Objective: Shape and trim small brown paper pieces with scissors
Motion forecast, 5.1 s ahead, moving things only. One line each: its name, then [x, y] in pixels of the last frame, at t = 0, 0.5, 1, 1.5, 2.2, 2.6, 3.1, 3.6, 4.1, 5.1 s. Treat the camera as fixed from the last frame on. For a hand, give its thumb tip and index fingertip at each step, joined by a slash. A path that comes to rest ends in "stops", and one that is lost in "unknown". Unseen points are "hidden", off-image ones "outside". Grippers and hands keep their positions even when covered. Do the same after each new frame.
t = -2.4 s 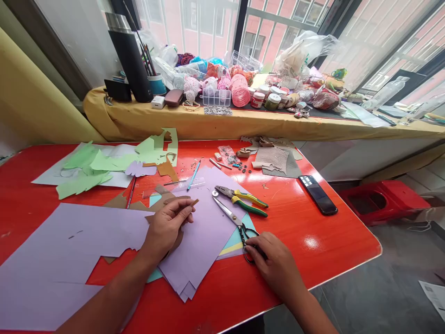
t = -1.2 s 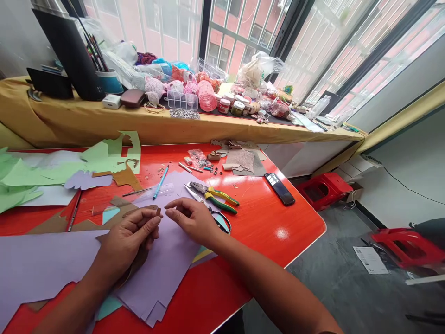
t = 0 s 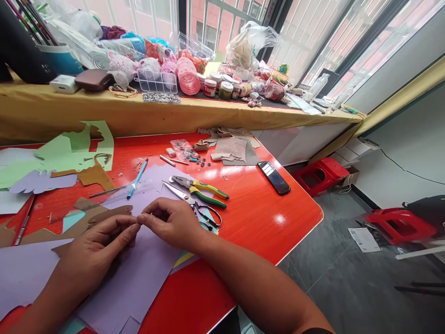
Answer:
left hand: [144, 225]/[138, 224] [140, 225]/[136, 226] [135, 219]/[130, 235] [146, 229]/[142, 222] [140, 228]/[142, 225] [140, 229]/[143, 227] [143, 226]/[141, 233] [138, 224]/[139, 229] [128, 220]/[133, 223] [124, 220]/[126, 234]
right hand: [132, 219]/[139, 220] [141, 212]/[143, 216] [141, 211]/[145, 215] [130, 223]/[140, 224] [134, 220]/[134, 218] [132, 224]/[138, 224] [133, 222]/[140, 225] [145, 209]/[144, 220] [140, 217]/[145, 222] [136, 218]/[143, 223]

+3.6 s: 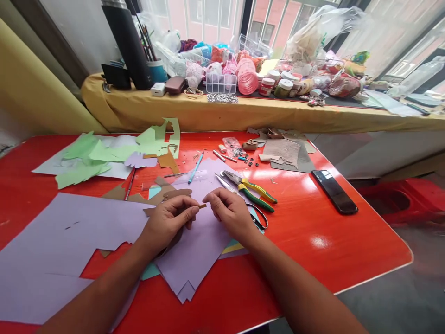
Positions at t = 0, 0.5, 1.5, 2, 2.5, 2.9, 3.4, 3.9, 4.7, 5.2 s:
black-handled scissors: [243, 199] [243, 199] [243, 199] [243, 199] [243, 199] [243, 199] [243, 199] [240, 199] [242, 211] [222, 232]
small brown paper piece: [201, 206] [199, 203] [198, 204] [196, 204] [201, 208] [202, 211] [194, 210] stops
left hand: [203, 205]/[200, 210] [198, 200]/[197, 204] [196, 199]/[192, 212] [190, 195]/[186, 210] [198, 205]/[199, 210] [204, 213]/[201, 220] [194, 200]/[196, 211] [192, 201]/[194, 209] stops
right hand: [209, 194]/[205, 203] [204, 200]/[205, 206] [202, 200]/[204, 206] [204, 199]/[208, 209] [201, 203]/[207, 213] [201, 204]/[207, 214] [233, 207]/[233, 203] [246, 218]/[239, 207] [245, 227]/[242, 210] [226, 260]/[222, 224]

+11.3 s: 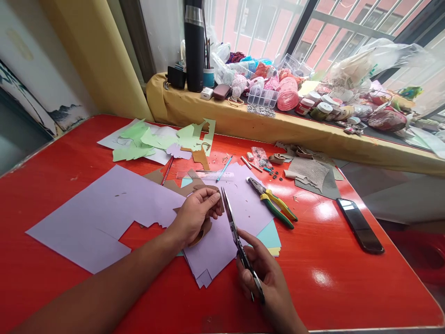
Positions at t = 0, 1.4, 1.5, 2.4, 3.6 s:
black-handled scissors: [237, 240] [238, 233] [240, 236] [252, 222] [251, 224]
small brown paper piece: [220, 199] [224, 201] [226, 203] [235, 225] [240, 235]
left hand: [226, 192]/[220, 201] [229, 195]/[217, 199] [232, 198]/[220, 201] [239, 224]/[232, 226] [238, 228]/[233, 234]
right hand: [240, 265]/[235, 233] [238, 262]/[233, 227] [233, 268]/[233, 227] [255, 252]/[248, 227] [250, 255]/[246, 233]

